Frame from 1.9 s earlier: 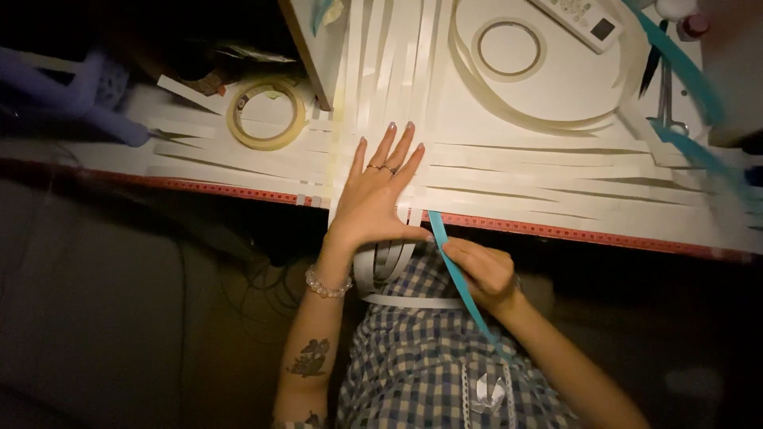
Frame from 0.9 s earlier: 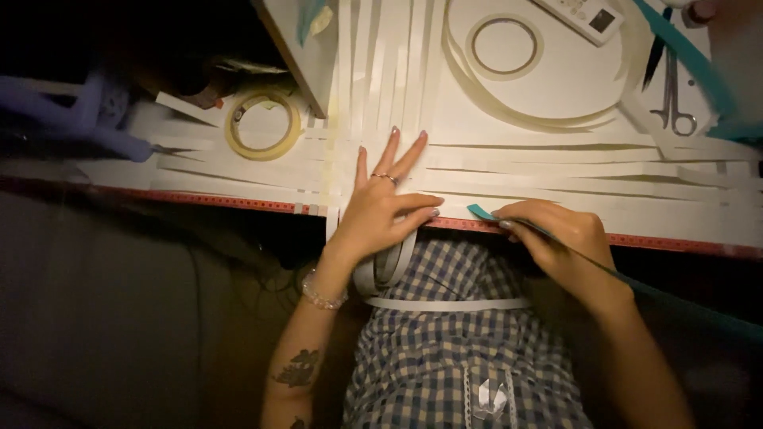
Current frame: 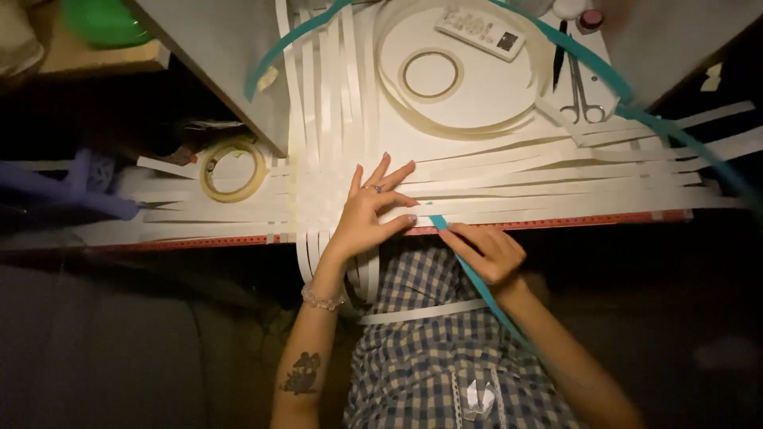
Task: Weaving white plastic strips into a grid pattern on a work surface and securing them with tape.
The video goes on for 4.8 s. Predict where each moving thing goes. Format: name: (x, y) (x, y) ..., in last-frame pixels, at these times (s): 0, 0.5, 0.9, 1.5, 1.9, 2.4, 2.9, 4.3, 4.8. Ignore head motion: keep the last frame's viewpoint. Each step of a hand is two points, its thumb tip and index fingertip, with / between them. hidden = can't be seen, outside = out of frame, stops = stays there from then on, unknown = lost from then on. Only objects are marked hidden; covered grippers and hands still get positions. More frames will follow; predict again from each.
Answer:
teal plastic strip: (479, 286) (463, 284) (461, 281) (451, 283) (466, 273) (477, 254) (423, 187) (505, 189) (501, 191)
left hand: (417, 222)/(415, 210) (415, 211)/(419, 207) (423, 195)/(408, 210) (435, 193)/(430, 195) (423, 178)/(424, 181) (395, 162)/(400, 161) (413, 174)/(412, 170) (471, 194)/(468, 178) (484, 176)/(478, 180)
right hand: (456, 241)/(442, 233) (443, 244)/(430, 237) (444, 246)/(441, 244) (442, 243)/(431, 232) (473, 267)/(474, 248) outside/(578, 412) (432, 201)/(434, 194) (516, 199)/(522, 203) (513, 201)/(520, 208)

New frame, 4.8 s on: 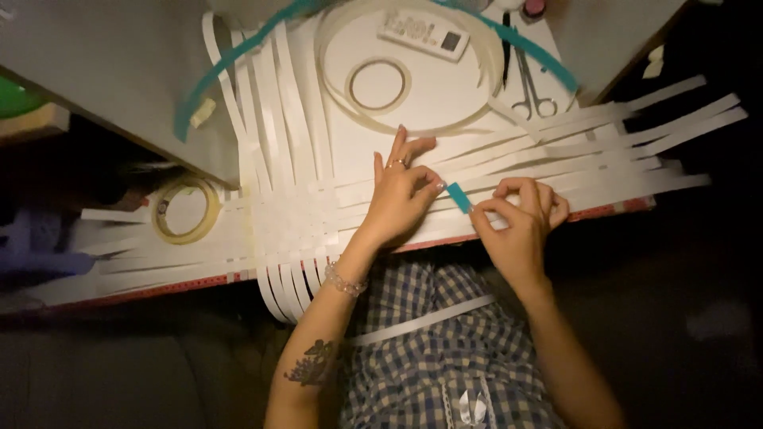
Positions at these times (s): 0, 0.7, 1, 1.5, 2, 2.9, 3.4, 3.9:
teal plastic strip: (461, 200) (491, 263) (458, 199) (460, 201) (458, 201) (452, 199) stops
left hand: (442, 188)/(438, 191) (439, 182)/(435, 188) (430, 181)/(432, 185) (416, 195)/(413, 182) (405, 194)/(401, 162) (405, 165)/(412, 140) (402, 160)/(432, 158) (415, 175)/(434, 173)
right hand: (475, 209)/(482, 216) (466, 209)/(474, 217) (469, 197)/(474, 208) (472, 197)/(475, 211) (475, 196)/(478, 210) (462, 189)/(465, 198) (456, 204)/(452, 201) (454, 200)/(454, 199)

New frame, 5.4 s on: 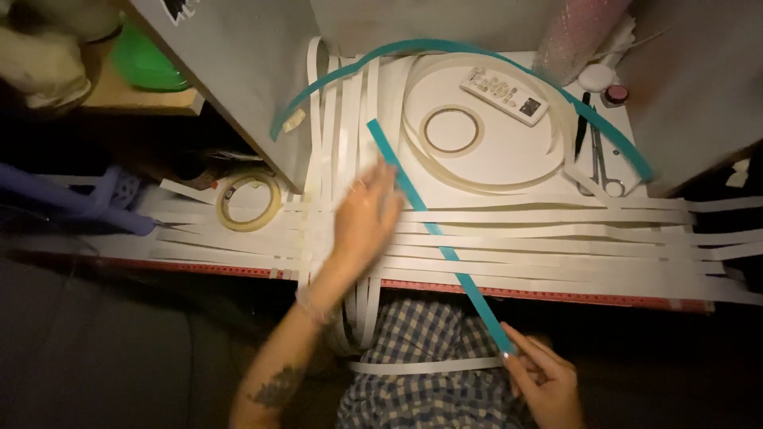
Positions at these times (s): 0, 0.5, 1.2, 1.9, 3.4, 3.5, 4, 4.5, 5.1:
teal plastic strip: (467, 284) (449, 283) (401, 281) (407, 279) (403, 212) (403, 211) (407, 218) (410, 217) (403, 262)
left hand: (398, 192)/(395, 164) (419, 204)/(404, 177) (415, 178)/(400, 145) (409, 135)/(403, 113) (424, 85)/(414, 60) (424, 84)/(415, 60) (423, 82)/(413, 72) (414, 107)/(416, 98) (351, 335)/(358, 332)
right hand: (503, 360)/(505, 324) (469, 346)/(455, 346) (394, 318)/(387, 333) (401, 320)/(376, 339) unknown

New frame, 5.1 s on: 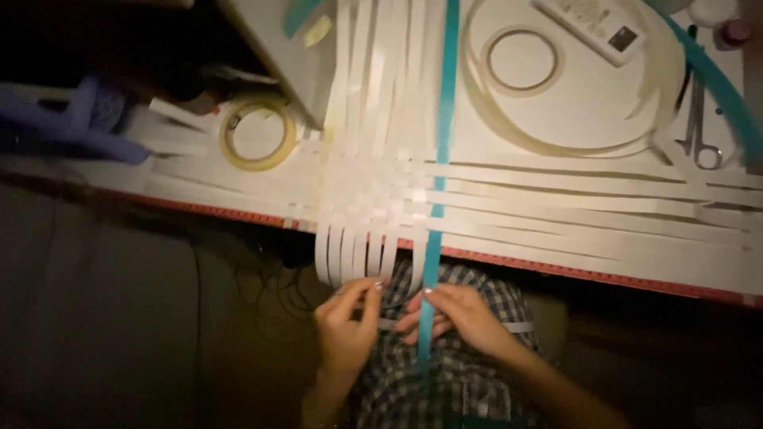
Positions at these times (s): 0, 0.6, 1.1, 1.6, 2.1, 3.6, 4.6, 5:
teal plastic strip: (438, 211) (426, 190) stops
white plastic strip: (421, 197) (423, 186) (421, 182) (420, 185) (419, 179) (416, 171) (404, 167) (404, 170)
left hand: (373, 285)/(381, 283) (401, 259)/(414, 267) (400, 256)/(415, 261) (394, 256)/(409, 259) (397, 256)/(413, 262) (397, 260)/(409, 261) (391, 257)/(408, 259) (387, 258)/(408, 266)
right hand: (424, 292)/(409, 312) (472, 263)/(472, 274) (412, 214)/(418, 175) (403, 212)/(406, 168) (413, 205)/(416, 191) (418, 146)/(431, 149) (396, 134)/(418, 169) (402, 141)/(423, 154)

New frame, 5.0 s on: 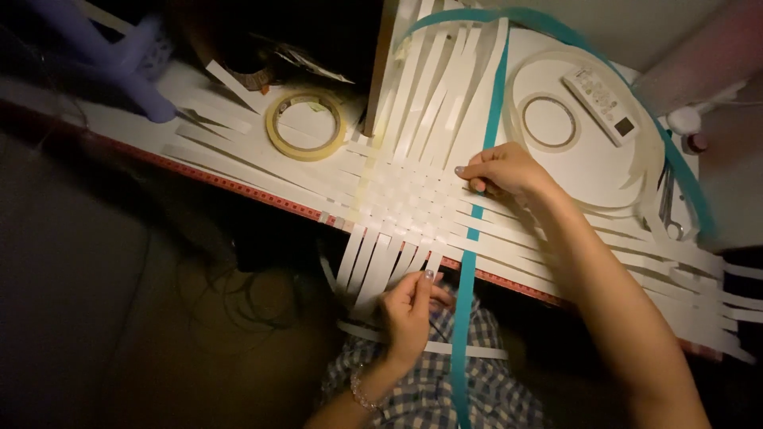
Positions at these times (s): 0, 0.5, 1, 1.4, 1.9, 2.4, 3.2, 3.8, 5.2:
teal plastic strip: (477, 212) (477, 212) (477, 212) (477, 212) (477, 212) (477, 212) (494, 214) (476, 209) (474, 206)
white plastic strip: (452, 197) (451, 193) (445, 197) (444, 198) (449, 195) (456, 161) (444, 204) stops
left hand: (428, 276)/(444, 287) (425, 274)/(441, 280) (418, 272)/(435, 276) (417, 275)/(432, 279) (451, 282)/(448, 259) (464, 282)/(475, 195) (453, 279)/(471, 192) (451, 277)/(472, 189) (428, 253)/(427, 164)
right hand: (455, 170)/(478, 186) (455, 167)/(471, 175) (456, 170)/(459, 176) (455, 172)/(456, 179) (457, 167)/(458, 174) (462, 166)/(463, 169) (479, 242)/(491, 178) (450, 260)/(475, 174) (442, 256)/(464, 169)

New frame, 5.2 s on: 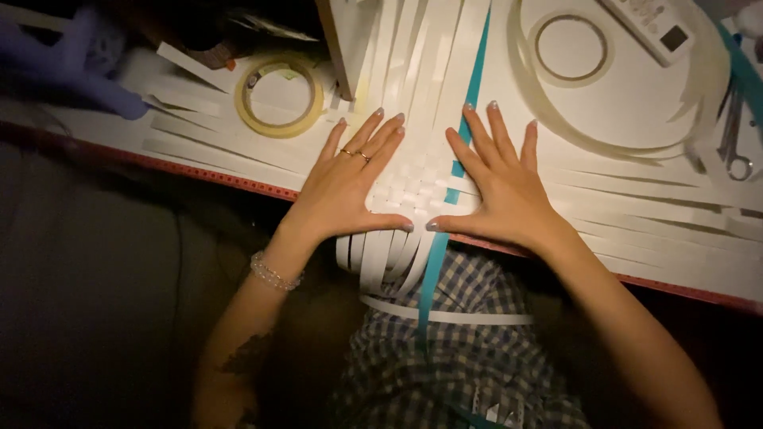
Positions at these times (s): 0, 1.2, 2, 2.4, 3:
teal plastic strip: (457, 172) (453, 192) stops
left hand: (413, 228)/(403, 127) (398, 206)/(402, 136) (390, 218)/(403, 138) (379, 220)/(396, 137) (382, 219)/(396, 143)
right hand: (430, 229)/(447, 127) (402, 213)/(436, 131) (392, 213)/(435, 126) (393, 214)/(420, 134) (440, 253)/(465, 143)

